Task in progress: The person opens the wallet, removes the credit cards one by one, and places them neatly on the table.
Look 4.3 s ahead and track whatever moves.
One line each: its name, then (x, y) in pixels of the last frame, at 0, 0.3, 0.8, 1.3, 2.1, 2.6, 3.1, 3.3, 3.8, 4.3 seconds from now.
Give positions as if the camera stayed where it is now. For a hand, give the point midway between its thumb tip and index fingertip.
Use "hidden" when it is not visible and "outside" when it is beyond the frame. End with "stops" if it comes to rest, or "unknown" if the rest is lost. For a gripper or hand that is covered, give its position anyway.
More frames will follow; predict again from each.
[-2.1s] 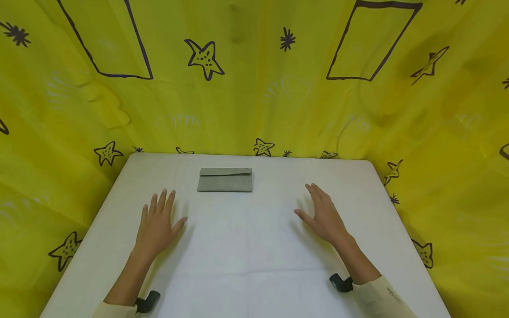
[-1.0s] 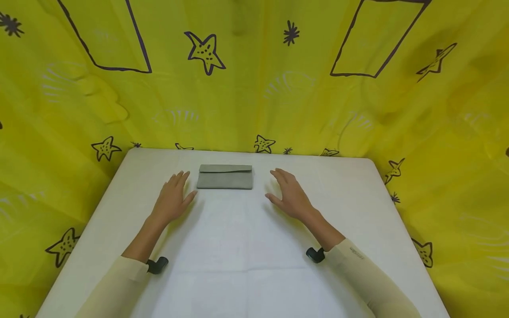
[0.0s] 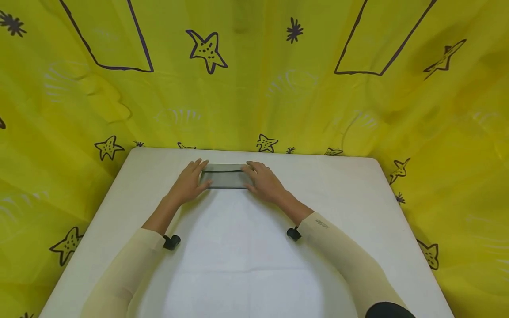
right hand: (246, 176) (242, 180) (240, 180) (239, 179) (234, 171) (234, 169) stops

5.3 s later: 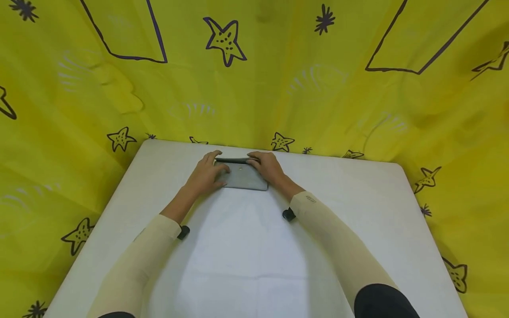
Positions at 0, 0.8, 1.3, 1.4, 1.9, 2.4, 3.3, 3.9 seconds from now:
grey long wallet: (241, 176) (242, 175) (242, 173) (242, 174) (241, 173) (239, 174) (238, 184) (238, 186)
left hand: (230, 178) (231, 178) (231, 173) (230, 171) (230, 170) (226, 168) (225, 179) (222, 188)
right hand: (250, 158) (253, 158) (253, 167) (253, 167) (260, 158) (262, 156) (258, 173) (254, 185)

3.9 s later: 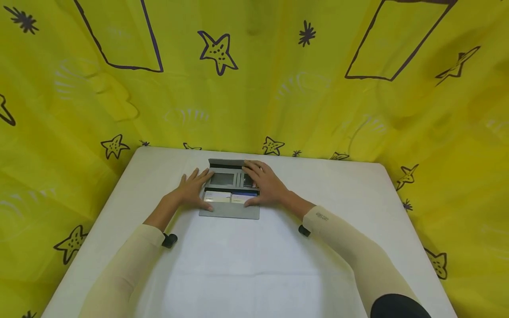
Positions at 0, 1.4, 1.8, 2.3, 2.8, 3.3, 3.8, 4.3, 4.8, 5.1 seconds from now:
right hand: (246, 186) (252, 187) (253, 188) (256, 185) (255, 195) (250, 198) stops

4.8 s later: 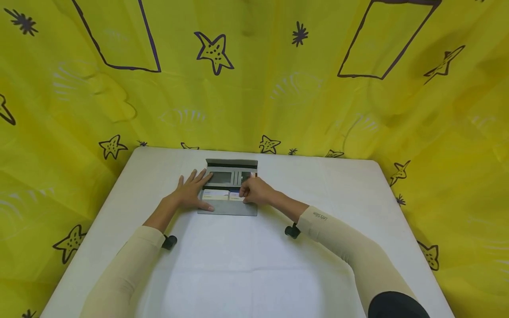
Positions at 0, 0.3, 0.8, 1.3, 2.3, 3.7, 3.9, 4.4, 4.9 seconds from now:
right hand: (246, 200) (247, 198) (250, 199) (250, 198) (249, 199) (248, 193) (248, 193) (248, 191) (248, 188)

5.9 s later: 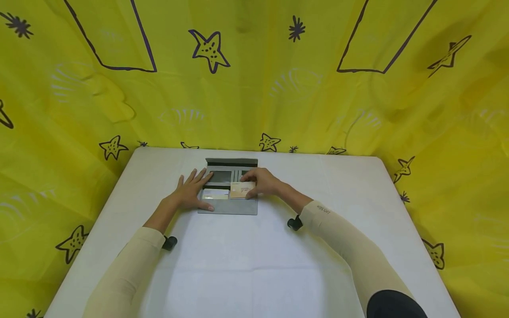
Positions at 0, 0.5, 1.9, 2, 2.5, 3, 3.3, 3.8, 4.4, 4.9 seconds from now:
gold credit card: (243, 190) (242, 189) (267, 171) (268, 171) stops
right hand: (247, 190) (247, 188) (273, 172) (274, 172) (277, 172) (278, 171) (278, 170) (277, 170) (277, 169) (271, 170)

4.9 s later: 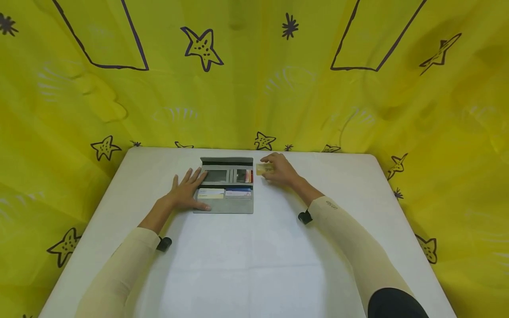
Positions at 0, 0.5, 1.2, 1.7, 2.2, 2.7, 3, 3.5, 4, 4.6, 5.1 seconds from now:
right hand: (266, 169) (258, 176) (250, 185) (245, 192) (242, 195) stops

